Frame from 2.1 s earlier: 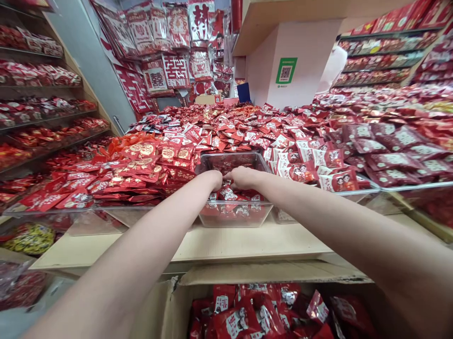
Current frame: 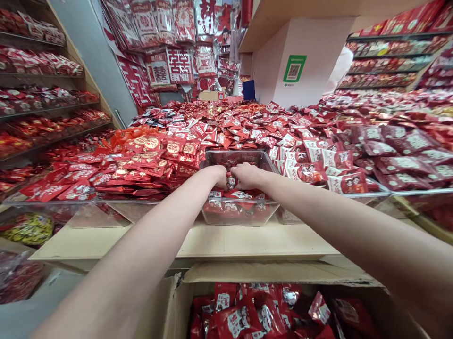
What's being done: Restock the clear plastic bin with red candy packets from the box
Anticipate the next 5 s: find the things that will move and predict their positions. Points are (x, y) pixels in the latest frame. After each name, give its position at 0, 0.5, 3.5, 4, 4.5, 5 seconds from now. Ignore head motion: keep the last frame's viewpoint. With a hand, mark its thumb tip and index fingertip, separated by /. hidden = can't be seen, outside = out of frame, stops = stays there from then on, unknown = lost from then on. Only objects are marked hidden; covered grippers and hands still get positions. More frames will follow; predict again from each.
red candy packet: hidden hidden hidden hidden outside (273, 308)
right hand: (236, 188)/(232, 175) (232, 184)/(232, 175) (236, 189)/(243, 185) outside/(260, 322) outside/(263, 332) outside/(262, 317)

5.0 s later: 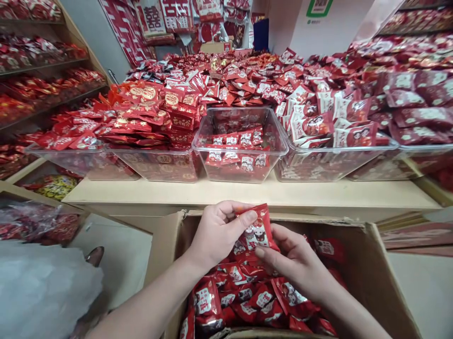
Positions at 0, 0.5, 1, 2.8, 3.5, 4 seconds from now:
red candy packet: (256, 231) (260, 229) (250, 132) hidden hidden hidden
left hand: (257, 214)/(256, 212) (257, 222)/(251, 224) (246, 233)/(250, 221) (260, 251)/(272, 249) (276, 190)/(262, 181) (246, 176)/(267, 185)
right hand: (254, 255)/(247, 238) (271, 234)/(259, 227) (254, 116)/(255, 122) (318, 257)/(316, 264) (287, 182)/(287, 194) (274, 175)/(283, 183)

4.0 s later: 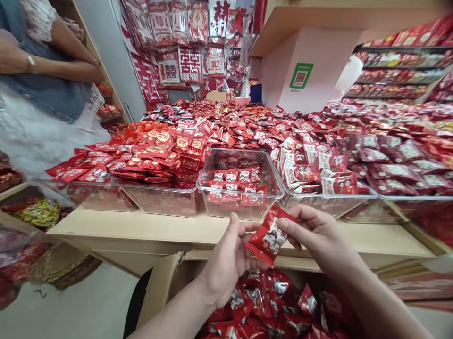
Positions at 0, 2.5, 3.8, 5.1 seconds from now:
red candy packet: hidden hidden (281, 279) (234, 160)
left hand: (251, 220)/(270, 229) (257, 306)/(258, 306) (283, 269)/(281, 259) (225, 167)/(233, 158)
right hand: (277, 221)/(286, 229) (261, 316)/(255, 302) (294, 273)/(288, 261) (240, 161)/(243, 167)

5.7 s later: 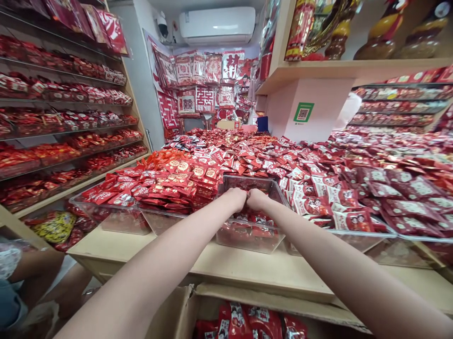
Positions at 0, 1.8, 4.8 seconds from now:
left hand: (246, 206)/(246, 200) (245, 208)/(244, 201) (301, 305)/(289, 278)
right hand: (248, 207)/(245, 204) (252, 200)/(249, 199) (311, 308)/(313, 325)

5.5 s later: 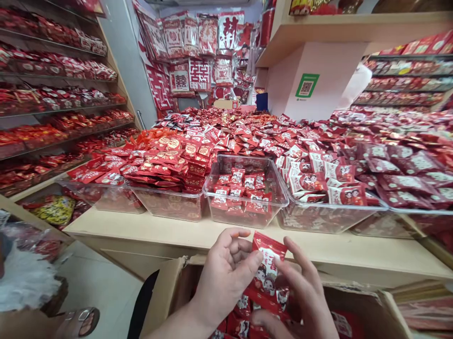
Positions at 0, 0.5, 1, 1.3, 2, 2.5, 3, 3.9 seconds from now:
red candy packet: (266, 268) (270, 172) (243, 179) (246, 181) hidden hidden hidden hidden
red candy packet: hidden hidden hidden hidden hidden hidden (276, 271) (262, 249)
left hand: (262, 254)/(254, 239) (239, 186)/(246, 180) (245, 188)/(245, 181) (245, 190)/(245, 184) (247, 176)/(253, 166) (283, 300)/(290, 251) (282, 268)/(274, 237) (266, 250)/(252, 226)
right hand: (263, 306)/(277, 261) (272, 184)/(269, 177) (249, 181)/(247, 183) (251, 183)/(249, 183) unknown

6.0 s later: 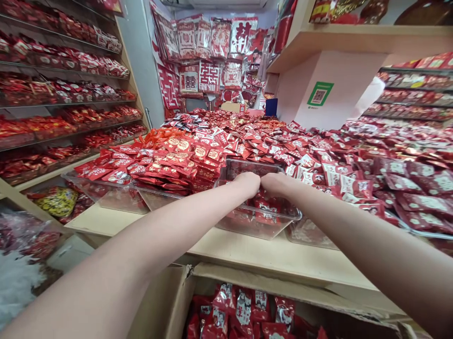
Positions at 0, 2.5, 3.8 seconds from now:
red candy packet: hidden (290, 335) (240, 185)
right hand: (266, 194)/(263, 188) (307, 336)/(298, 333) (237, 180)/(236, 182)

